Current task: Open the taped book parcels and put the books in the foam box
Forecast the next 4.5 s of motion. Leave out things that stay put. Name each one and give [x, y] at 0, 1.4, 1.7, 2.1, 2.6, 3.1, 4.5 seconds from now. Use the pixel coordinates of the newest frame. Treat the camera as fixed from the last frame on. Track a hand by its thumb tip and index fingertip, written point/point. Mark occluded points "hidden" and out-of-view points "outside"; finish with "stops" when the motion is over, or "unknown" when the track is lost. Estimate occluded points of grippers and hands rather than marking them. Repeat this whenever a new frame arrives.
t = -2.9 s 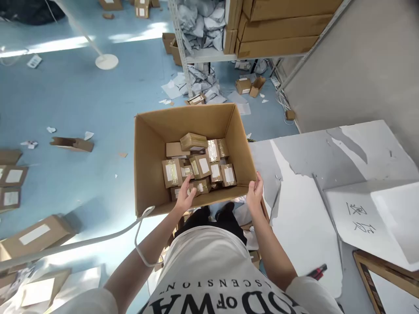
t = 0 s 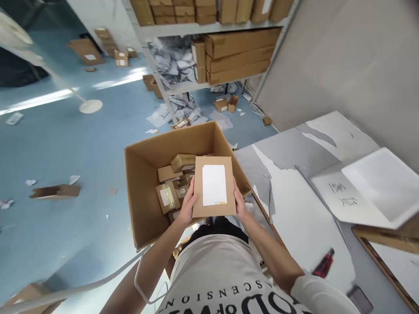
small taped cardboard parcel with white labels: [214, 186] [311, 227] [308, 226] [307, 227] [308, 226] [309, 222] [313, 224]
left hand: [197, 192]/[194, 177] [309, 217]/[301, 207] [305, 216]/[299, 207] [304, 204]/[301, 199] [308, 207]/[312, 208] [290, 213]/[288, 206] [291, 213]/[289, 209]
right hand: [235, 190]/[232, 177] [330, 244]/[324, 238] [326, 241]/[324, 239] [330, 258]/[322, 254] [310, 255]/[307, 250] [335, 241]/[329, 233] [324, 252]/[324, 248]

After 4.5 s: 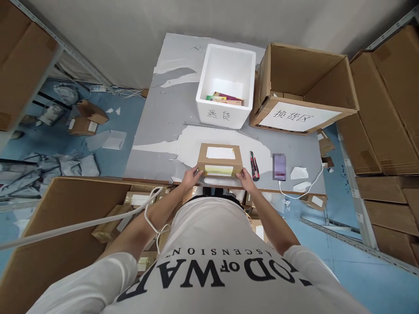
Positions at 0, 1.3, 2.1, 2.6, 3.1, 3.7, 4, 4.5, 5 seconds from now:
right hand: [237, 172]/[237, 167] [237, 176]/[239, 166] [240, 163]/[242, 170] [242, 175]/[241, 169] [238, 174]/[239, 170] [241, 160]/[243, 165] [246, 161]/[241, 164] [238, 166]/[239, 165] [238, 161]/[240, 167]

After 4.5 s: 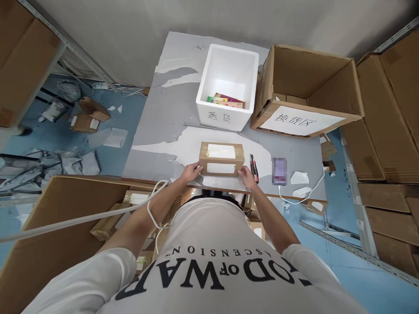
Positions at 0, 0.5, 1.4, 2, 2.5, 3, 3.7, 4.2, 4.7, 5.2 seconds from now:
red and black utility knife: [254, 168] [254, 168] [254, 168] [254, 168] [254, 168] [251, 148] [214, 153] [220, 155] [258, 161] [257, 167]
left hand: [202, 168]/[204, 165] [203, 158]/[201, 167] [202, 168]/[203, 167] [203, 154]/[200, 162] [200, 157]/[199, 156] [217, 174]/[222, 164] [217, 173]/[222, 164] [216, 173]/[222, 166] [213, 169]/[222, 164] [223, 173]/[222, 152]
right hand: [238, 170]/[238, 168] [237, 165]/[240, 170] [238, 171]/[239, 170] [239, 157]/[242, 163] [255, 171]/[258, 169] [251, 156]/[251, 149] [224, 158]/[211, 153] [229, 159]/[216, 156] [270, 167]/[252, 158] [257, 174]/[259, 165]

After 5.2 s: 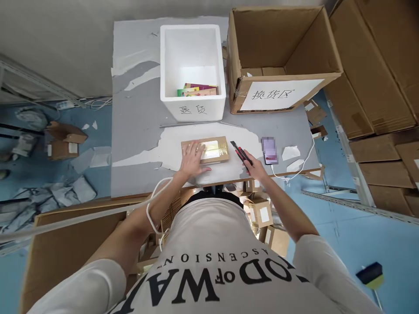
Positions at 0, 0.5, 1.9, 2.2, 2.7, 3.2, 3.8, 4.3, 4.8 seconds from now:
small taped cardboard parcel with white labels: [206, 151] [206, 151] [206, 151] [206, 152] [206, 156] [204, 160] [204, 159] [206, 151] [201, 152]
red and black utility knife: [242, 155] [237, 156] [247, 165] [234, 160] [226, 138] [221, 140] [224, 176] [232, 143] [227, 137]
left hand: [210, 168]/[204, 147] [210, 163]/[201, 140] [197, 146]/[191, 133] [185, 147]/[186, 144] [189, 174]/[185, 172] [192, 182]/[191, 178] [195, 143]/[198, 140] [183, 158]/[182, 154] [182, 170]/[177, 161]
right hand: [245, 161]/[245, 150] [238, 159]/[238, 149] [249, 164]/[247, 164] [236, 159]/[234, 161] [227, 136]/[226, 140] [223, 137]/[224, 139] [226, 177]/[224, 178] [235, 142]/[234, 145] [228, 136]/[228, 137]

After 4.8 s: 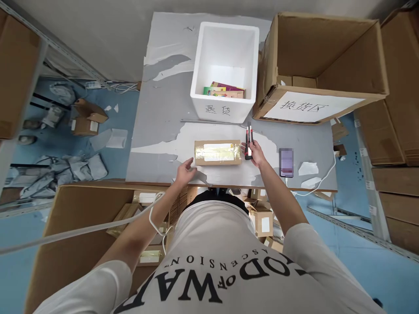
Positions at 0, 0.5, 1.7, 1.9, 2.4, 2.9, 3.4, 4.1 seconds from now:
red and black utility knife: [249, 143] [257, 162] [260, 158] [258, 160] [260, 168] [268, 168] [259, 165] [248, 174]
left hand: [198, 168]/[194, 158] [220, 168]/[217, 139] [220, 166]/[217, 140] [220, 167]/[217, 140] [219, 167]/[216, 140] [220, 165]/[217, 140] [217, 178]/[217, 161] [219, 184]/[217, 162]
right hand: [249, 141]/[248, 143] [251, 167]/[252, 156] [257, 166]/[255, 154] [255, 167]/[253, 154] [257, 174]/[250, 162] [268, 174]/[272, 163] [253, 171]/[260, 163] [226, 146]/[226, 143]

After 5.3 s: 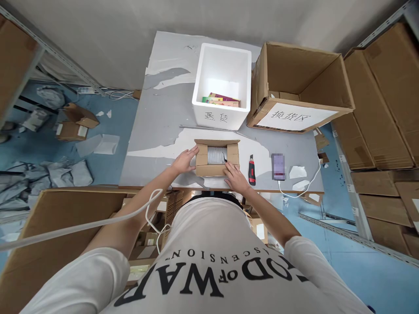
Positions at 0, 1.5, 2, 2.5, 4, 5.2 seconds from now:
small taped cardboard parcel with white labels: [217, 157] [218, 155] [218, 153] [217, 152] [200, 137] [193, 136]
book in translucent white wrapping: [217, 155] [217, 155] [212, 156] [213, 154] [230, 161] [233, 155]
left hand: [194, 168]/[198, 150] [203, 172]/[198, 141] [204, 170]/[198, 141] [205, 169]/[198, 142] [194, 156]/[180, 134] [220, 155]/[218, 154]
right hand: [226, 179]/[223, 173] [230, 162]/[234, 148] [219, 156]/[226, 158] [223, 151]/[230, 147] [251, 157]/[249, 150] unknown

